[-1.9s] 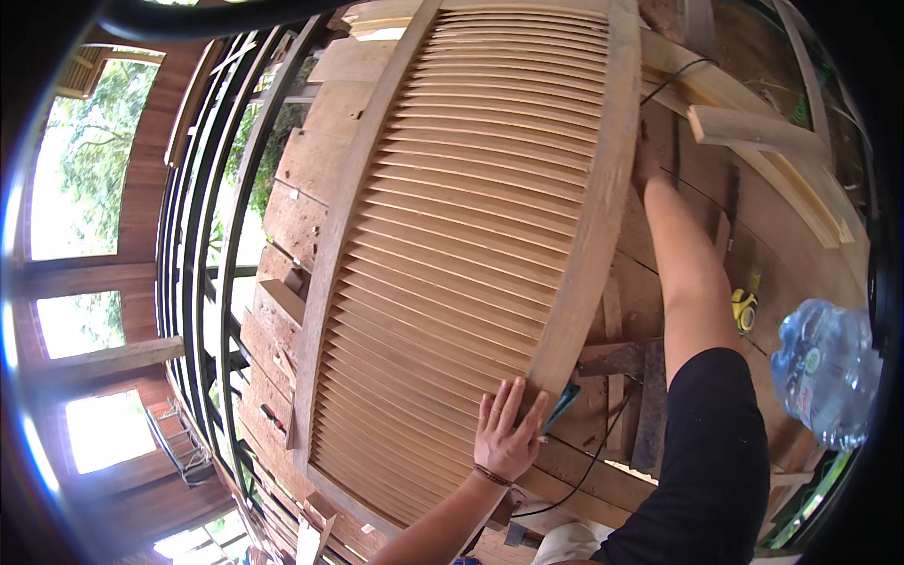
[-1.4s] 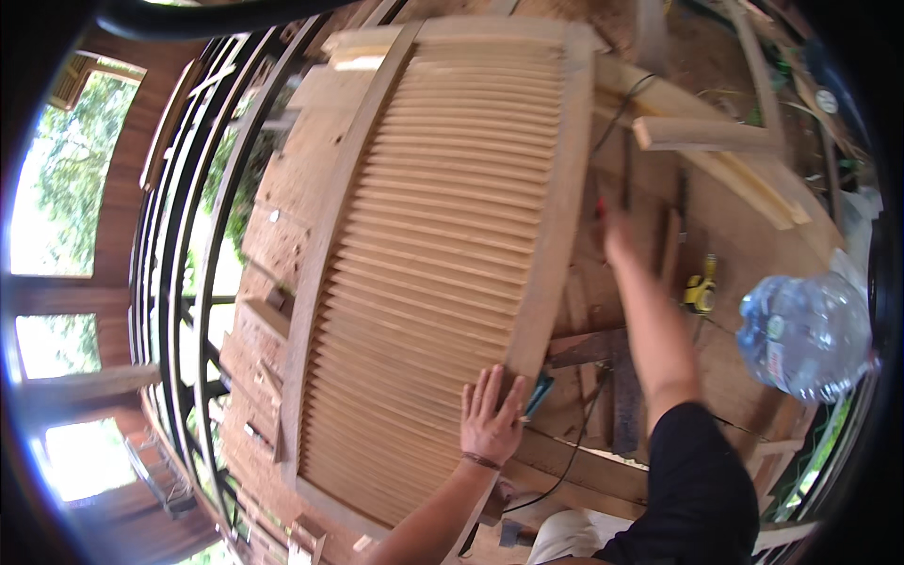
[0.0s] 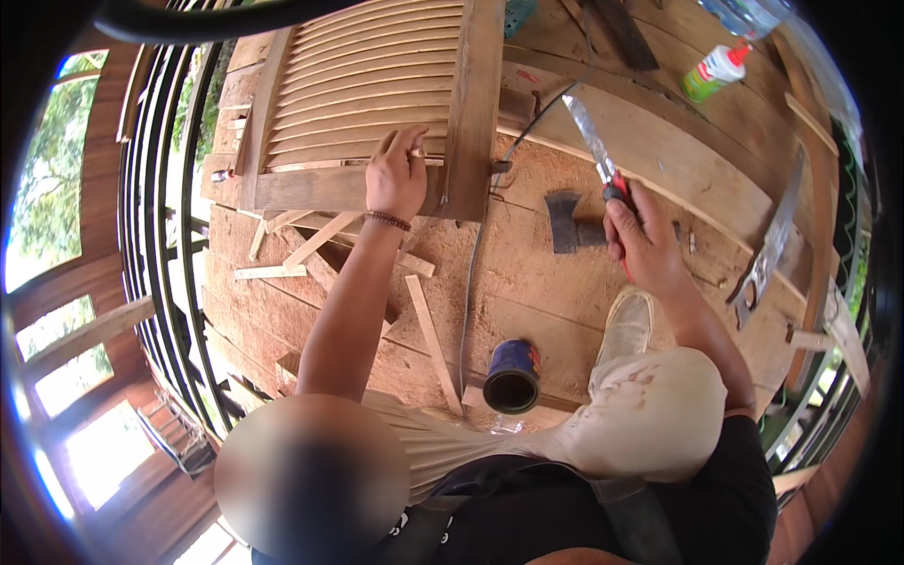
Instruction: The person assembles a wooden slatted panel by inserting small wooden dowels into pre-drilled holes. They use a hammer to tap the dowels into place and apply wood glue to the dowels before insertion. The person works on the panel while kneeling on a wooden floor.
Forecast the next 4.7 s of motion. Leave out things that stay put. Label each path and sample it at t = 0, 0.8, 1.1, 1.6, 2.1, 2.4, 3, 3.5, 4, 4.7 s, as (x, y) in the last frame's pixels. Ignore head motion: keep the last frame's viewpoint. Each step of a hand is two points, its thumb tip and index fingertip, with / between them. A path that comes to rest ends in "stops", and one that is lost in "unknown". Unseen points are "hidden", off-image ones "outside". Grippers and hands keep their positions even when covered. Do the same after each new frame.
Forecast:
small red-handled saw: (607, 177) (488, 224) (482, 222) (479, 208) (479, 205) (480, 201) (481, 201) (478, 210) (539, 227) (547, 193)
left hand: (415, 140)/(421, 128) (421, 135)/(425, 121) (415, 135)/(421, 121) (412, 130)/(420, 118) (410, 130)/(418, 117) (412, 126)/(418, 114) (414, 127)/(419, 117) (410, 129)/(417, 119) (410, 131)/(416, 120) (491, 225)/(513, 223)
right hand: (610, 202)/(614, 216) (480, 244)/(475, 253) (481, 237)/(476, 252) (479, 232)/(473, 250) (476, 234)/(470, 251) (478, 231)/(472, 250) (477, 230)/(469, 251) (477, 236)/(469, 253) (526, 221)/(532, 229) (549, 211)/(556, 212)

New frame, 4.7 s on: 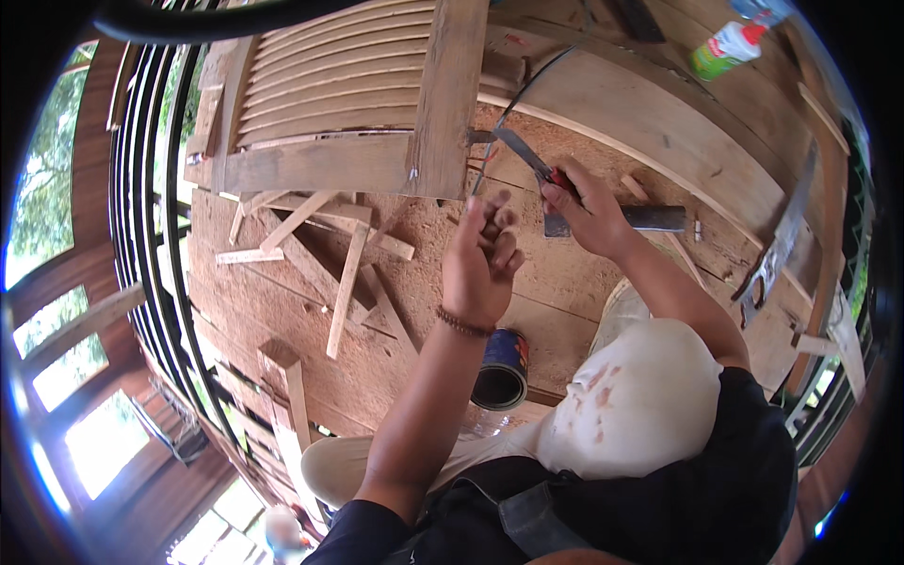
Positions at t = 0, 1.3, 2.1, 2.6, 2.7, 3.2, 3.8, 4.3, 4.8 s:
small red-handled saw: (542, 169) (547, 155) (467, 122) (467, 124) (464, 123) (459, 115) (459, 121) (469, 118) (559, 160)
left hand: (476, 203)/(502, 202) (486, 183)/(494, 192) (495, 173)/(502, 181) (497, 173)/(503, 182) (496, 171)/(503, 178) (494, 173)/(501, 181) (489, 174)/(495, 180) (529, 219)/(537, 236) (489, 159)/(501, 154)
right hand: (545, 189)/(552, 191) (574, 160)/(556, 137) (484, 95)/(484, 87) (478, 101)/(478, 89) (476, 98)/(475, 85) (471, 104)/(472, 91) (475, 98)/(476, 99) (492, 102)/(482, 80) (557, 163)/(554, 174)

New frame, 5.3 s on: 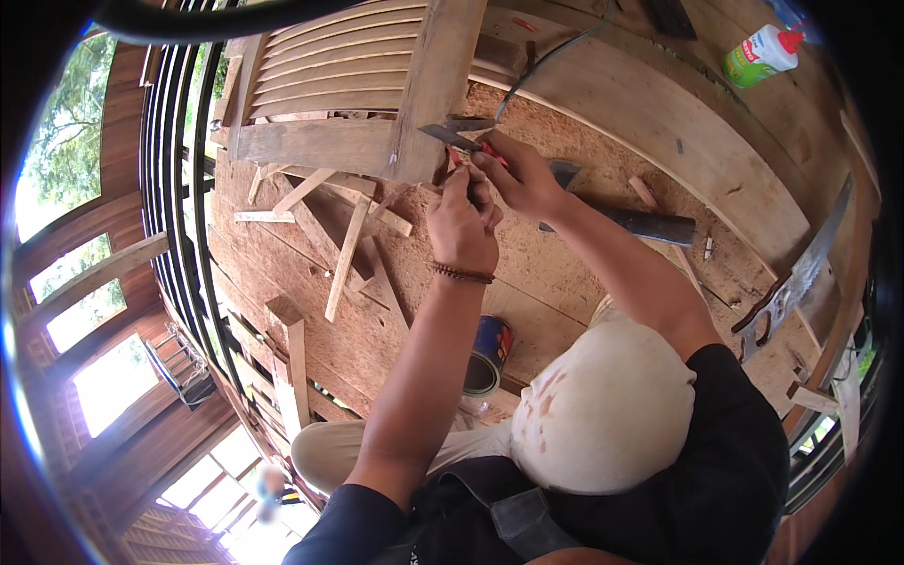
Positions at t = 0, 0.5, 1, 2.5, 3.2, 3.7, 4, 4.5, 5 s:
small red-handled saw: (475, 148) (453, 142) (458, 163) (450, 152) (445, 140) (447, 149) (446, 160) (445, 178) (448, 173)
left hand: (460, 167)/(473, 174) (458, 163)/(467, 165) (471, 155)/(490, 156) (474, 158)/(489, 164) (472, 155)/(488, 161) (474, 156)/(489, 161) (475, 156)/(490, 162) (480, 154)/(497, 153) (480, 150)/(500, 154)
right hand: (478, 158)/(486, 159) (460, 167)/(452, 163) (491, 234)/(491, 221) (473, 188)/(458, 166) (467, 198)/(455, 170) (460, 223)/(456, 189) (461, 230)/(460, 208) (469, 221)/(461, 197) (458, 221)/(452, 207)

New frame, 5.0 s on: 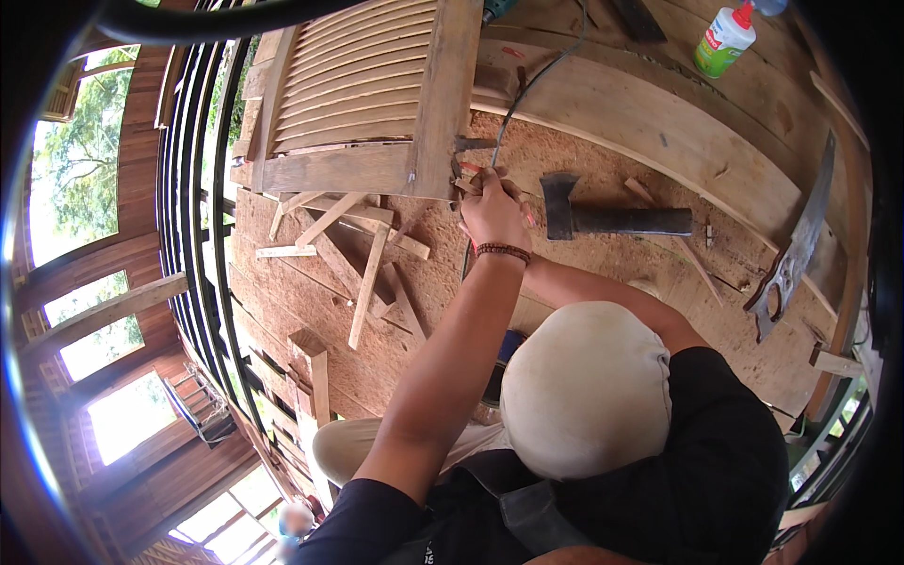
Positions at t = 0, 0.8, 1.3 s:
small red-handled saw: (459, 198) (463, 212) (466, 222)
right hand: (472, 242)/(465, 229) (482, 258)/(482, 249) (466, 231)/(463, 226)

